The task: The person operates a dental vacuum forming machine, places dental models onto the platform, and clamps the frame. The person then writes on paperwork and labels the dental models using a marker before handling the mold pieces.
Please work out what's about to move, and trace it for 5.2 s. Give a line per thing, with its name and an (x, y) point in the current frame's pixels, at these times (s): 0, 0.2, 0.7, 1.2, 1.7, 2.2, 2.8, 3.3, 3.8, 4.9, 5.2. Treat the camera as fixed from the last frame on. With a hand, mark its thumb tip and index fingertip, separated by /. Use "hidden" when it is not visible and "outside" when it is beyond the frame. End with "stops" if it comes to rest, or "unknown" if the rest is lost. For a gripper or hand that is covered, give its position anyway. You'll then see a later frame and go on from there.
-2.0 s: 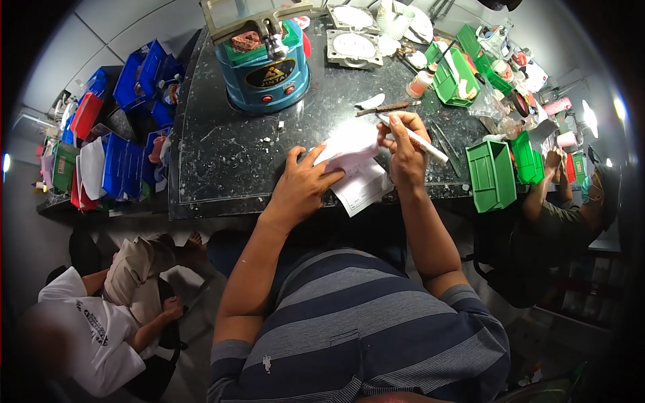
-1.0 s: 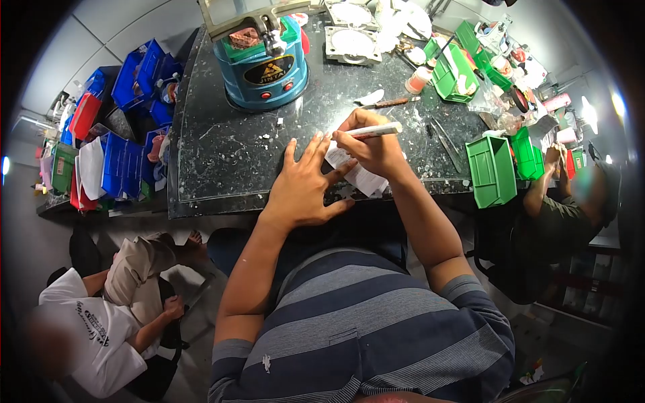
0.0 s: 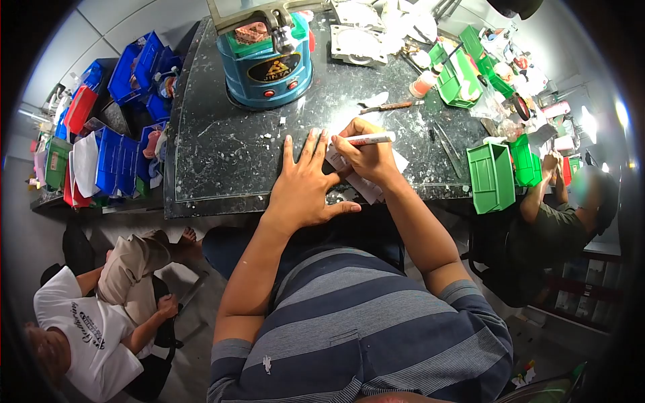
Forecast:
white marker pen: (365, 139) (364, 140) (363, 140) (363, 140) (364, 141) (365, 142) (368, 140) (414, 87) (319, 4) (401, 142) (419, 146)
pink dental arch model: hidden hidden hidden hidden hidden hidden hidden hidden hidden (351, 147) (334, 146)
right hand: (333, 135)/(343, 140) (333, 136)/(342, 140) (333, 137)/(342, 141) (334, 136)/(343, 142) (334, 136)/(343, 140) (336, 138)/(345, 142) (340, 135)/(349, 139) (374, 63)/(366, 54) outside/(296, 2) (360, 130)/(364, 114) (393, 123)/(380, 114)

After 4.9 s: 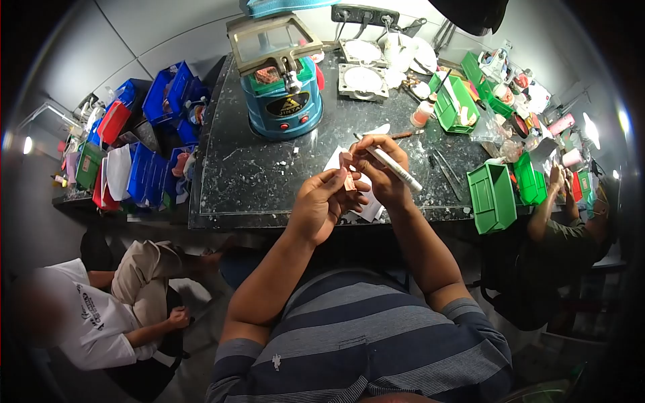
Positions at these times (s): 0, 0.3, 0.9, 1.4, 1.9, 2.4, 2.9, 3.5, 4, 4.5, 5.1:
white marker pen: (391, 164) (406, 166) (390, 191) (384, 186) (385, 187) (374, 194) (370, 193) (371, 192) (374, 191) (392, 136) (376, 68)
pink dental arch model: (348, 170) (335, 170) (332, 175) (330, 176) (326, 175) (327, 180) (326, 181) (326, 181) (325, 181) (325, 144) (315, 59)
left hand: (337, 166)/(356, 172) (327, 174)/(327, 176) (321, 182)/(322, 170) (321, 184)/(323, 173) (321, 184)/(317, 173) (324, 184)/(326, 179) (324, 185)/(325, 179) (322, 186)/(325, 181) (321, 186)/(323, 182) (310, 146)/(309, 139) (263, 69)/(256, 55)
right hand: (355, 155)/(358, 142) (382, 147)/(371, 141) (355, 178)/(361, 173) (348, 175)/(354, 173) (351, 174)/(357, 173) (339, 179)/(347, 175) (336, 181)/(343, 176) (339, 177)/(348, 175) (341, 177)/(349, 174) (349, 142)/(349, 123) (339, 58)/(343, 51)

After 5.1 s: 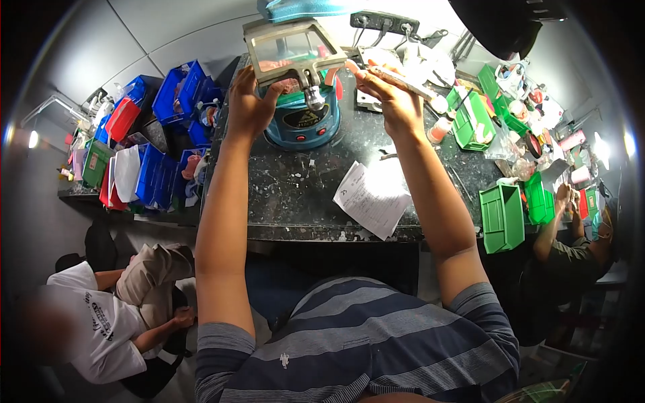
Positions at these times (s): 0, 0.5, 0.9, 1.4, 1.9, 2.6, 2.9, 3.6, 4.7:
white marker pen: (399, 84) (358, 106) (404, 155) (363, 226) (376, 225) (378, 224) (378, 224) (454, 208) (523, 250)
folded white paper form: (374, 197) (374, 197) (374, 197) (374, 197) (374, 197) (374, 197) (374, 197) (374, 197) (456, 185)
pink dental arch model: (337, 71) (325, 86) hidden hidden hidden hidden hidden hidden hidden
pink dental model: (283, 87) (263, 87) (247, 144) (315, 190) (329, 198) (327, 197) (326, 198) (269, 77) (288, 80)
left hand: (281, 77)/(274, 62) (250, 78)/(245, 74) (248, 140)/(238, 131) (318, 193)/(315, 173) (323, 211)/(322, 176) (319, 212)/(321, 178) (319, 211)/(320, 178) (287, 77)/(270, 58) (435, 184)/(446, 173)
right hand: (362, 71)/(365, 62) (327, 88)/(329, 69) (372, 123)/(370, 113) (336, 204)/(340, 195) (340, 203)/(351, 198) (344, 200)/(353, 197) (347, 201)/(355, 198) (431, 187)/(432, 182) (521, 234)/(529, 230)

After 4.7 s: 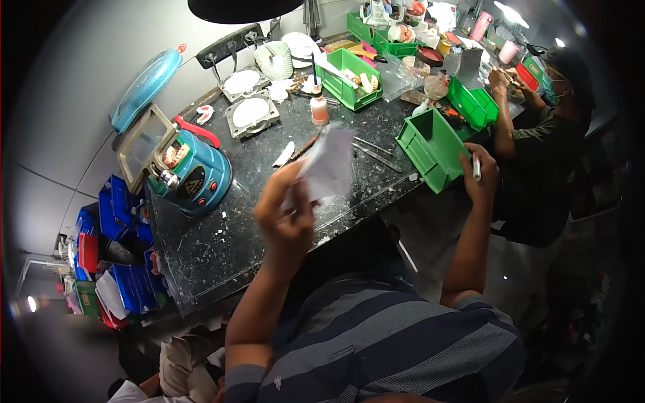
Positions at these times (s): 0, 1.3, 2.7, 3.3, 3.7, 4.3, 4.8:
white marker pen: (476, 166) (375, 209) (411, 79) (359, 151) (321, 139) (314, 149) (313, 150)
folded white paper form: (326, 166) (170, 243) (193, 266) stops
green plastic bin: (433, 149) (188, 256) stops
cream dental arch model: (365, 83) (365, 83) (377, 78) (307, 159) (277, 155) (278, 160) (276, 161)
left hand: (303, 180)/(307, 163) (200, 292)/(194, 284) (247, 278)/(217, 250) (308, 164)/(309, 149) (273, 160)/(274, 150) (274, 163)/(279, 154) (272, 161)/(279, 157)
right hand: (463, 153)/(471, 143) (345, 195)/(342, 182) (389, 72)/(387, 69) (324, 140)/(318, 138) (288, 138)/(286, 132) (282, 151)/(285, 149) (281, 152)/(285, 150)

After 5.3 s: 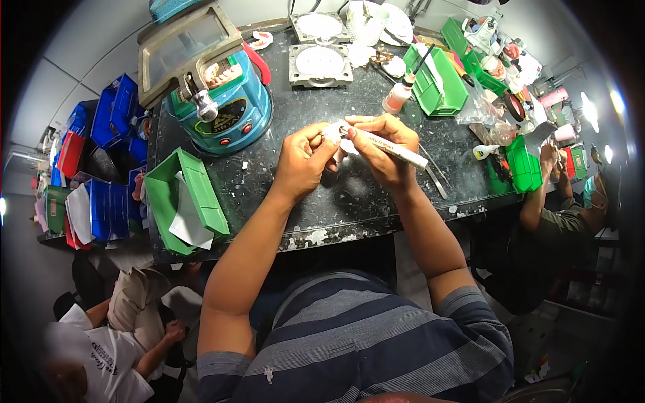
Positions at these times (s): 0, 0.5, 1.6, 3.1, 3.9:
white marker pen: (389, 147) (433, 147) (508, 117) (390, 155) (442, 70)
cream dental arch model: (338, 133) (334, 133) (332, 162) hidden (327, 170)
cream dental arch model: hidden hidden (455, 96) (333, 152) (283, 166)
left hand: (338, 135)/(345, 132) (333, 131)/(339, 123) (341, 170)/(337, 148) (324, 141)/(337, 155) (289, 172)/(283, 165)
right hand: (356, 132)/(356, 128) (405, 120)/(406, 122) (472, 93)/(471, 82) (351, 135)/(353, 135) (425, 62)/(432, 56)

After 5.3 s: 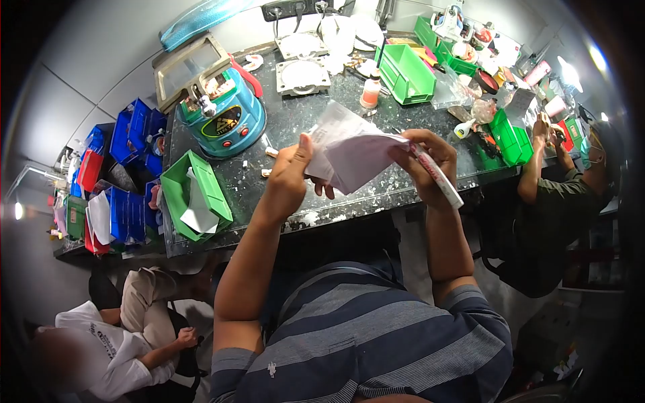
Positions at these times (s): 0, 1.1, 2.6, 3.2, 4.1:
white marker pen: (435, 174) (438, 157) (408, 162) (435, 173) (424, 73)
white printed paper slip: (351, 148) (369, 196) (372, 203) (381, 194) (398, 58)
left hand: (308, 135)/(329, 164) (358, 179)/(355, 163) (364, 192)/(360, 177) (364, 168)/(368, 162) (350, 180)/(353, 166)
right hand: (392, 151)/(396, 139) (415, 134)/(405, 129) (375, 153)/(380, 158) (400, 166)/(405, 147) (415, 61)/(411, 52)

